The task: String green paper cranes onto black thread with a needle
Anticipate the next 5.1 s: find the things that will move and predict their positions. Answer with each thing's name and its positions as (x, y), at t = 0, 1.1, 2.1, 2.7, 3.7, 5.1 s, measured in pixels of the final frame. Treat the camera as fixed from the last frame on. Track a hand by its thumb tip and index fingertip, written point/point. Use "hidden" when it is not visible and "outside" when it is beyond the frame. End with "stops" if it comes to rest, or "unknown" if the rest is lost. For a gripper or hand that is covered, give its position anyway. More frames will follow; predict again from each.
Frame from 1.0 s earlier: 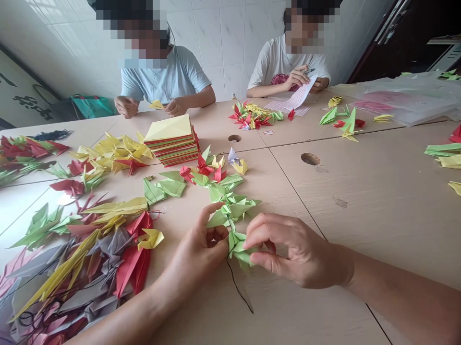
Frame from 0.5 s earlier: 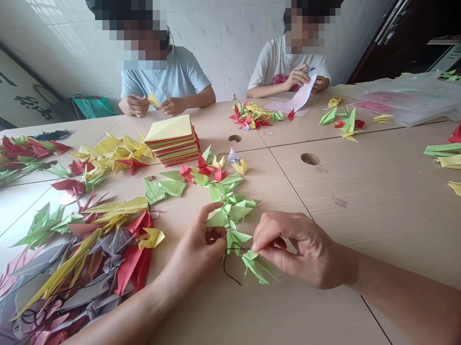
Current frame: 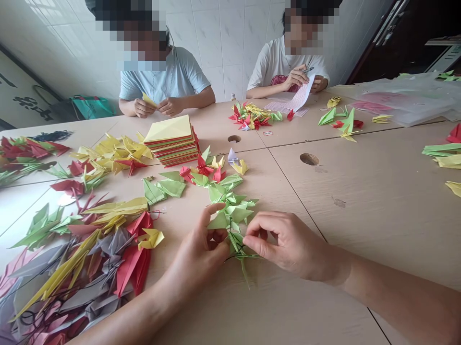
left hand: (233, 240)/(227, 208) (243, 238)/(228, 229) (251, 249)/(241, 244) (251, 249)/(244, 241) (250, 250)/(240, 251) (244, 247)/(238, 245)
right hand: (248, 238)/(249, 241) (243, 239)/(255, 244) (241, 247)/(252, 248) (241, 250)/(247, 249) (241, 254)/(253, 254) (252, 252)/(263, 256)

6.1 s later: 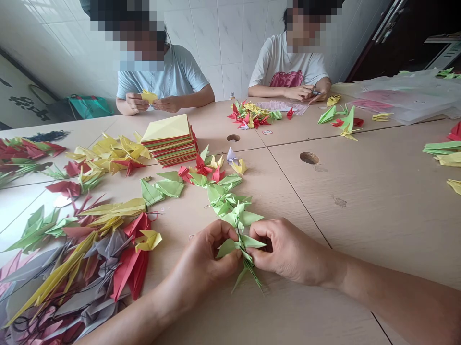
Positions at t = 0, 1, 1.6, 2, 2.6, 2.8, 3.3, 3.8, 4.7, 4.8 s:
left hand: (242, 253)/(237, 244) (244, 249)/(240, 240) (244, 258)/(239, 248) (241, 246)/(238, 252) (244, 251)/(240, 244) (246, 250)/(241, 247) (242, 240)/(238, 246) (237, 236)/(233, 236) (235, 243)/(234, 239) (231, 239)/(231, 239)
right hand: (251, 251)/(268, 251) (252, 250)/(262, 252) (254, 254)/(267, 252) (254, 255)/(264, 256) (247, 254)/(253, 257) (242, 252)/(257, 255) (243, 244)/(253, 252) (247, 234)/(255, 246) (255, 240)/(259, 249) (260, 246)/(266, 257)

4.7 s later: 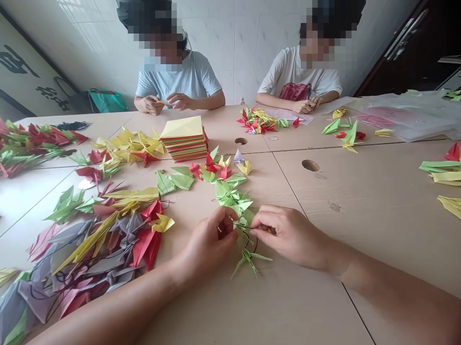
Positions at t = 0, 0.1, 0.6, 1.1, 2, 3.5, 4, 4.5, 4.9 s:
garland of green paper cranes on black thread: (241, 215) (240, 214) (239, 215) (239, 216) (238, 220) (234, 251) (228, 255) (228, 255) (230, 264)
left hand: (238, 231)/(237, 227) (235, 226)/(235, 226) (239, 259)/(239, 249) (233, 258)/(235, 258) (248, 252)/(237, 251) unknown
right hand: (255, 229)/(257, 237) (259, 234)/(264, 243) (313, 320)/(295, 329) (249, 252)/(251, 264) (245, 257)/(253, 264) (251, 285)/(242, 280) (249, 277)/(236, 245) (250, 249)/(241, 225) (241, 258)/(231, 240)

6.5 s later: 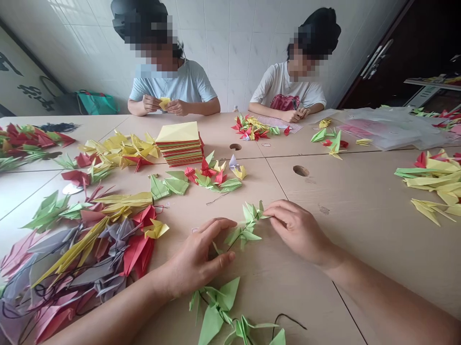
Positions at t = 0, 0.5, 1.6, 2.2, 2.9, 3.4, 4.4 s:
garland of green paper cranes on black thread: (227, 280) (225, 279) (250, 265) (244, 268) (244, 256) (246, 245) (224, 314)
left hand: (233, 252)/(237, 228) (234, 250)/(235, 227) (227, 257)/(232, 217) (227, 254)/(232, 217) (226, 239)/(233, 216) (223, 233)/(231, 216) (225, 236)/(233, 220)
right hand: (275, 215)/(262, 218) (263, 226)/(252, 221) (265, 230)/(252, 231) (261, 262)/(247, 263) (255, 258)/(242, 253) outside/(235, 306) (251, 250)/(233, 241)

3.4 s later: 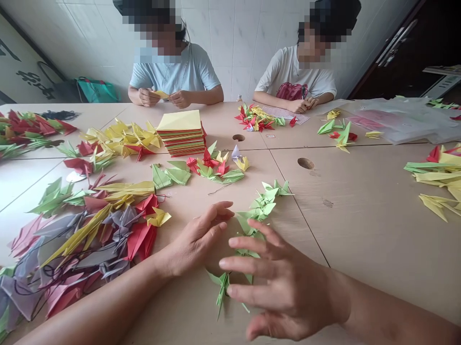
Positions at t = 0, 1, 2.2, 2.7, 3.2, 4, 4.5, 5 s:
garland of green paper cranes on black thread: (247, 235) (224, 299) (230, 239) (227, 245) (225, 225) (228, 236) (228, 240) (229, 236)
left hand: (224, 223)/(233, 206) (226, 225)/(234, 210) (242, 203)/(239, 186) (245, 206)/(240, 206) (238, 188)/(230, 194) (236, 188)/(236, 203) (240, 192)/(232, 202) (233, 186)/(232, 197)
right hand: (248, 331)/(235, 291) (252, 239)/(234, 231) unknown

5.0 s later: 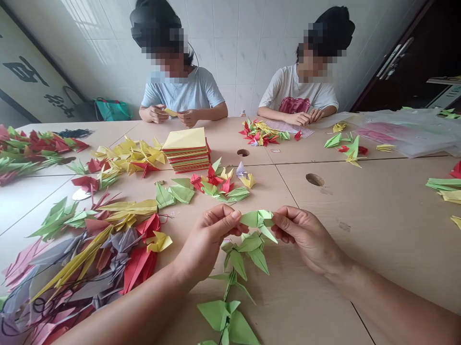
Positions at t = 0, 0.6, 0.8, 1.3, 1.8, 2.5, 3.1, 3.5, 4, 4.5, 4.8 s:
garland of green paper cranes on black thread: (236, 270) (238, 280) (237, 279) (238, 279) (236, 283) (236, 273) (239, 280) (239, 275) (245, 276) stops
left hand: (240, 211)/(239, 224) (267, 246)/(268, 232) (266, 241)/(261, 237) (262, 231)/(257, 224) (253, 253)/(263, 240) (242, 224)/(247, 230) (257, 239)/(268, 230) (251, 231)/(255, 224) (252, 226)/(255, 223) (254, 227)/(257, 224) (260, 230)/(254, 228)
right hand: (271, 212)/(273, 227) (261, 234)/(274, 240) (265, 233)/(274, 246) (262, 229)/(269, 243) (268, 218)/(272, 229) (265, 222)/(262, 229) (265, 222)/(267, 231) (265, 225)/(268, 233) (266, 227)/(265, 232) (262, 233)/(258, 237) (263, 229)/(264, 216)

